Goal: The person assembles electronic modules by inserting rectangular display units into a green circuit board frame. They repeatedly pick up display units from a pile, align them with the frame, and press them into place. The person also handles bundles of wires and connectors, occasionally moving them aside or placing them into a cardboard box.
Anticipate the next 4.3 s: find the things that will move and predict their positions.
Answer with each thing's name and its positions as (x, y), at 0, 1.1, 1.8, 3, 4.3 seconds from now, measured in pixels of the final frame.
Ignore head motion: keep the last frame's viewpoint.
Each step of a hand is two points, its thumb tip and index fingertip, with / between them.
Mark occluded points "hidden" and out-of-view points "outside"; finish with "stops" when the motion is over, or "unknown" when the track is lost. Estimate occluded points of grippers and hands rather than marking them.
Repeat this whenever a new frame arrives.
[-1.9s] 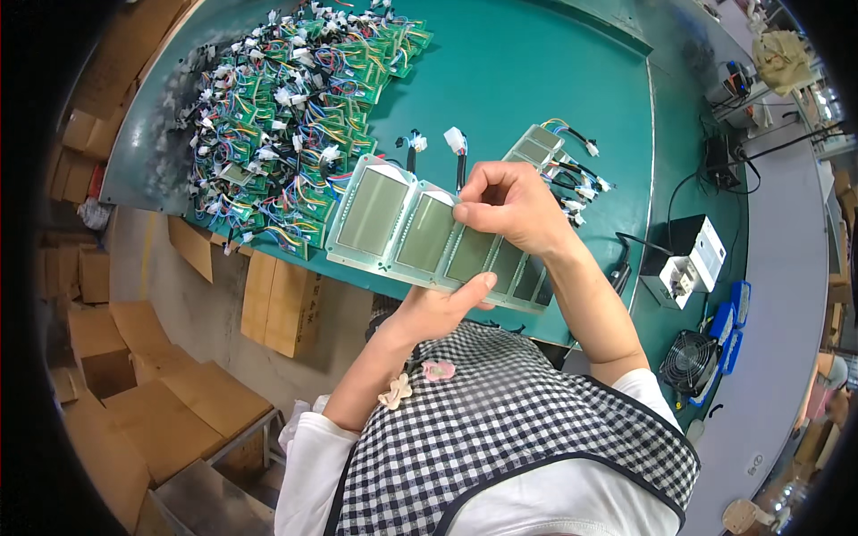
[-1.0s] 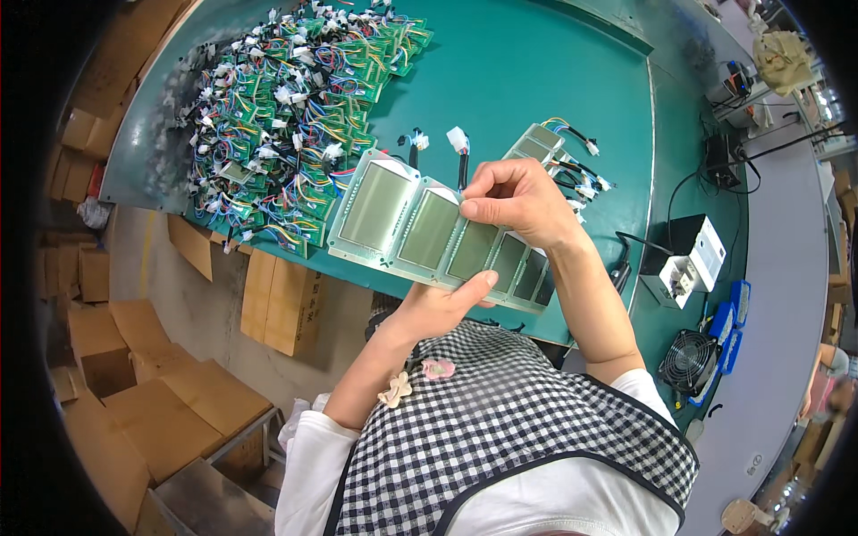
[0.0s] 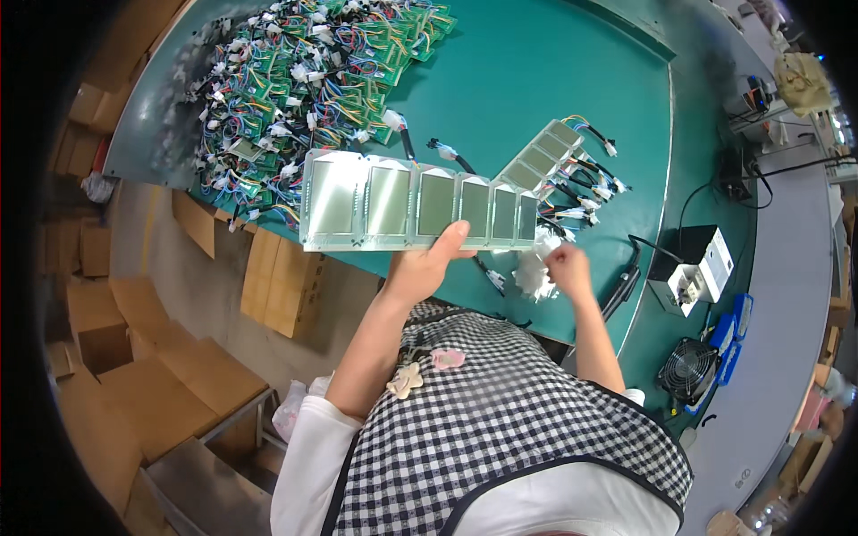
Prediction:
green circuit board strip with six displays and wires: (436, 208) (430, 207) (529, 206) (465, 217) (448, 224)
left hand: (460, 225)/(466, 208) (468, 227)/(468, 213) (491, 223)/(500, 186) (409, 227)/(408, 201) (424, 234)/(417, 210)
right hand: (544, 263)/(552, 259) (532, 261)/(539, 257) (592, 229)/(578, 205) (528, 211)/(531, 192) (469, 230)/(470, 214)

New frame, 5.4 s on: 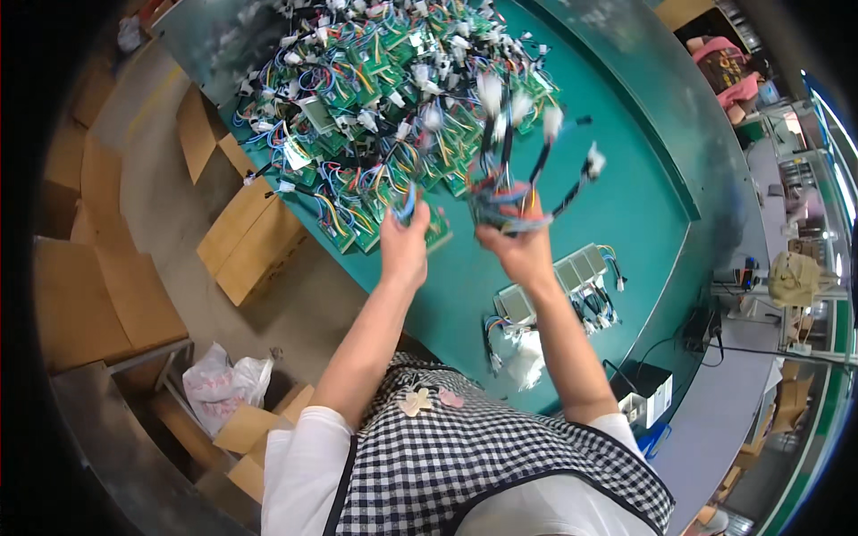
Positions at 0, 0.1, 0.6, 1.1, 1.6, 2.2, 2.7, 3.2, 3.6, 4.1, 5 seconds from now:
green circuit board strip with six displays and wires: (493, 204) (437, 155) (408, 174) (387, 196) hidden hidden hidden hidden hidden hidden hidden
green circuit board strip with six displays and wires: (560, 281) (560, 281) (560, 281) (553, 285) (590, 275) (521, 312) (530, 314) (530, 311) (539, 322) (536, 315) (532, 310)
left hand: (427, 210)/(421, 200) (389, 162)/(381, 157) (405, 174)/(392, 146) (400, 178)/(386, 145) (522, 283)/(518, 264) (522, 349)/(529, 325) (524, 345)/(530, 326) (529, 344)/(535, 323) (531, 348)/(536, 331) (528, 340)/(533, 321) (528, 326)/(529, 296)
right hand: (473, 230)/(493, 200) (434, 178)/(447, 141) (416, 198)/(428, 157) (541, 293)/(577, 300) (595, 293)/(593, 283) (547, 327)/(571, 296) (541, 326)/(557, 310) (552, 314)/(566, 294) (553, 318)/(565, 301) (546, 324)/(554, 323) (553, 328)/(568, 313)

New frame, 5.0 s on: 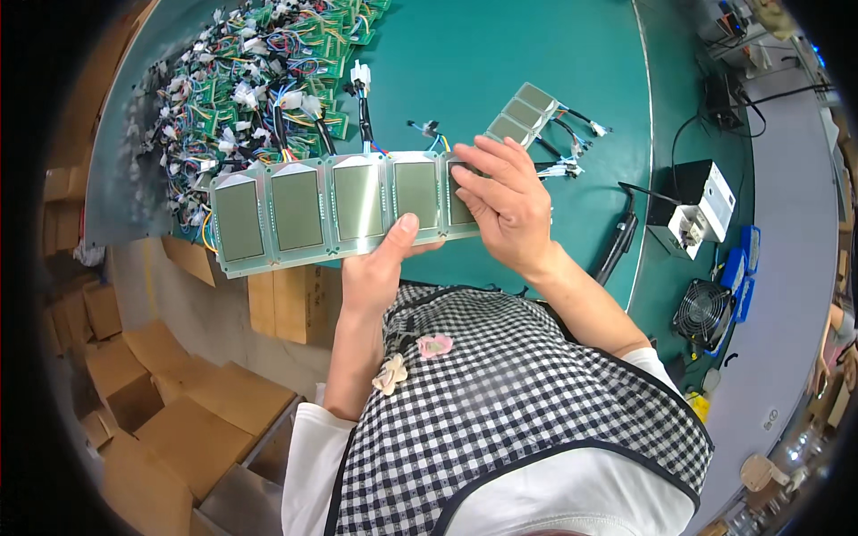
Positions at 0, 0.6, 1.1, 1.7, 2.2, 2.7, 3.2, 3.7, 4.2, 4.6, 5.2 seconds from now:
green circuit board strip with six displays and wires: (386, 200) (390, 195) (353, 193) (370, 199) (416, 197) (428, 208) (422, 200) (417, 214) (425, 198) (392, 224) (386, 224)
left hand: (407, 215)/(403, 182) (410, 212)/(405, 175) (375, 204)/(371, 173) (385, 213)/(379, 177) (451, 223)/(433, 174) (469, 237)/(452, 194) (452, 217)/(450, 204) (478, 244)/(460, 211) (453, 211)/(452, 203) (473, 224)/(464, 201) (472, 219)/(465, 196)
right hand: (464, 193)/(458, 168) (476, 191)/(478, 179) (540, 218)/(552, 205) (510, 207)/(511, 195) (497, 209)/(507, 149) (440, 207)/(439, 198) (532, 196)/(549, 169) (417, 208)/(418, 192) (544, 209)/(557, 204) (384, 218)/(380, 167) (377, 205)/(355, 162)

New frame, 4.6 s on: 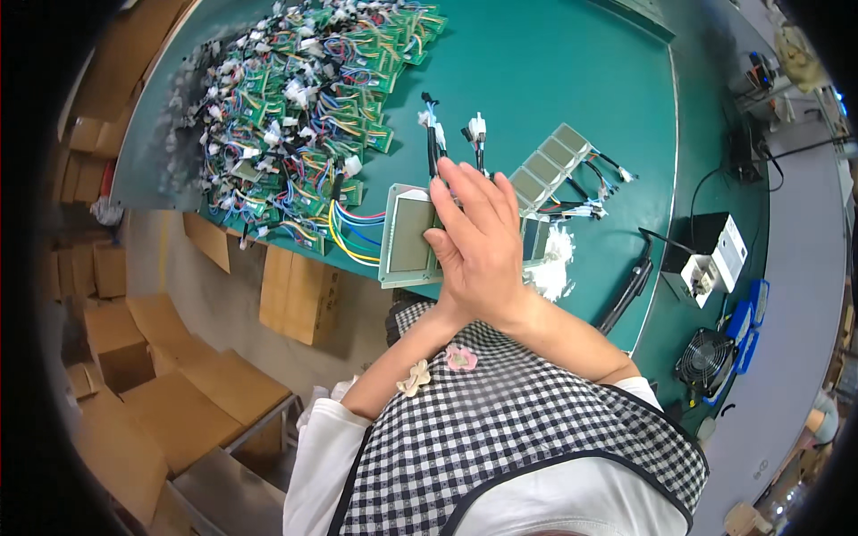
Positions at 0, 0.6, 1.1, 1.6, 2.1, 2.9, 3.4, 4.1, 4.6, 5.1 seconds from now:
green circuit board strip with six displays and wires: (432, 239) (427, 237) (414, 221) (429, 228) (443, 236) (487, 252) (481, 251) (454, 215) (614, 129) (520, 194)
left hand: (503, 250)/(497, 228) (504, 245)/(499, 223) (486, 234)/(502, 212) (503, 252)/(491, 219) (511, 261)/(505, 256) (520, 293)/(518, 284) (518, 289)/(514, 274) (481, 246)/(475, 223) (489, 154)/(507, 106) (380, 184)/(383, 159)
right hand: (430, 231)/(435, 184) (426, 218)/(415, 175) (390, 265)/(425, 242) (420, 250)/(435, 225) (425, 230)/(437, 211) (455, 204)/(449, 189) (442, 209)/(448, 199) (524, 281)/(532, 270) (660, 225)/(629, 199) (632, 239)/(625, 179)

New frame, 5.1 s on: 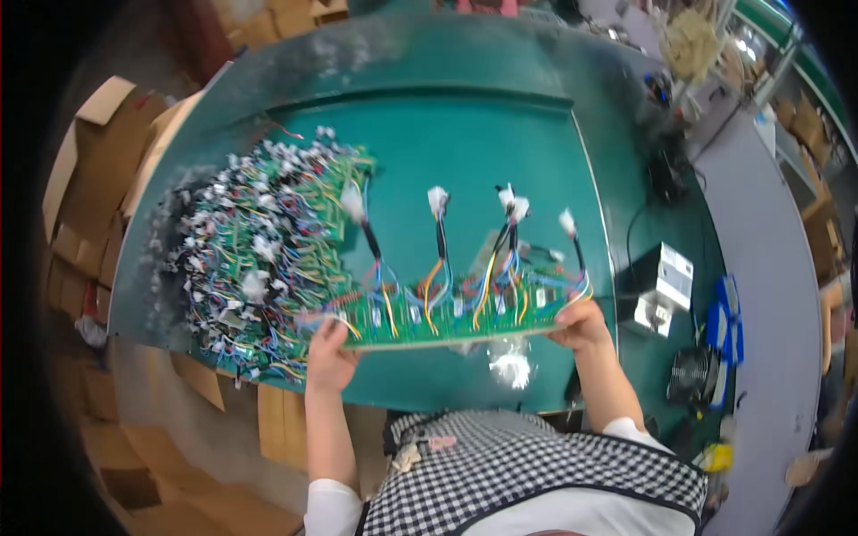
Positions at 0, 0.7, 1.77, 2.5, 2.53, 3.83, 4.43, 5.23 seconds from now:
green circuit board strip with six displays and wires: (453, 311) (400, 327) (354, 320) (328, 297) (328, 294) hidden hidden hidden
green circuit board strip with six displays and wires: (488, 257) (488, 257) (488, 257) (488, 257) (488, 257) (479, 298) (402, 315) (407, 348)
left hand: (344, 328)/(342, 305) (357, 364)/(356, 350) (338, 351)/(336, 343) (334, 303)/(331, 296) (338, 301)/(333, 295) (374, 286)/(360, 259) (419, 337)/(415, 311) (425, 367)/(417, 341)
right hand: (554, 314)/(537, 267) (439, 281)/(439, 266) (376, 300)/(368, 279) (334, 297)/(328, 269) (332, 296)/(327, 269) (506, 255)/(522, 233) (386, 247)/(369, 203) (429, 360)/(428, 357)

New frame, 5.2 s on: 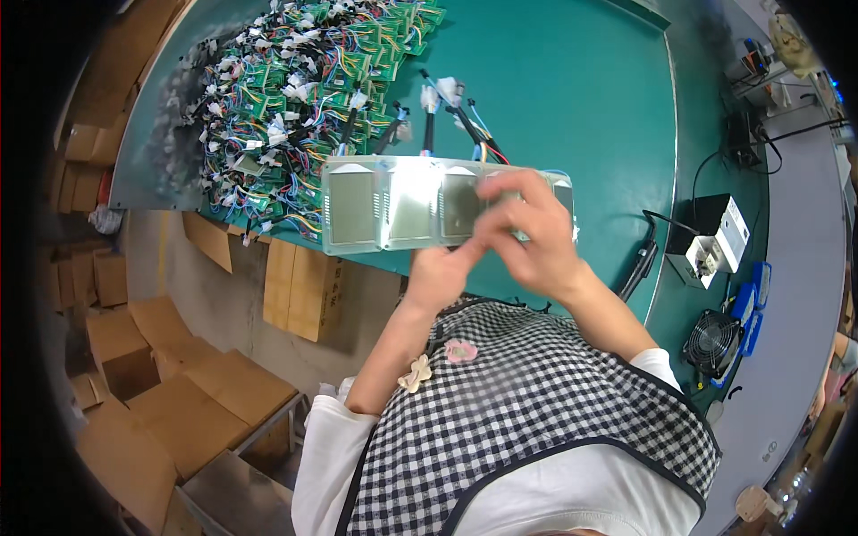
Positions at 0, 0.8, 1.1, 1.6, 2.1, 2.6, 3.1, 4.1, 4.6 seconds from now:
green circuit board strip with six displays and wires: (469, 205) (471, 211) (482, 197) (479, 204) (479, 201) (469, 196) (461, 196) (454, 190) (425, 184)
left hand: (481, 234)/(476, 201) (504, 231)/(480, 177) (487, 219)/(475, 182) (472, 212)/(467, 169) (449, 203)/(450, 165) (438, 199)/(449, 165) (432, 204)/(437, 162) (417, 195)/(435, 165) (390, 196)/(407, 164)
right hand: (495, 226)/(496, 221) (473, 208)/(471, 172) (533, 265)/(540, 266) (549, 207)/(557, 161) (541, 229)/(548, 225) (571, 204)/(594, 159) (556, 194)/(569, 164) (564, 203)/(581, 161) (583, 238)/(592, 239)

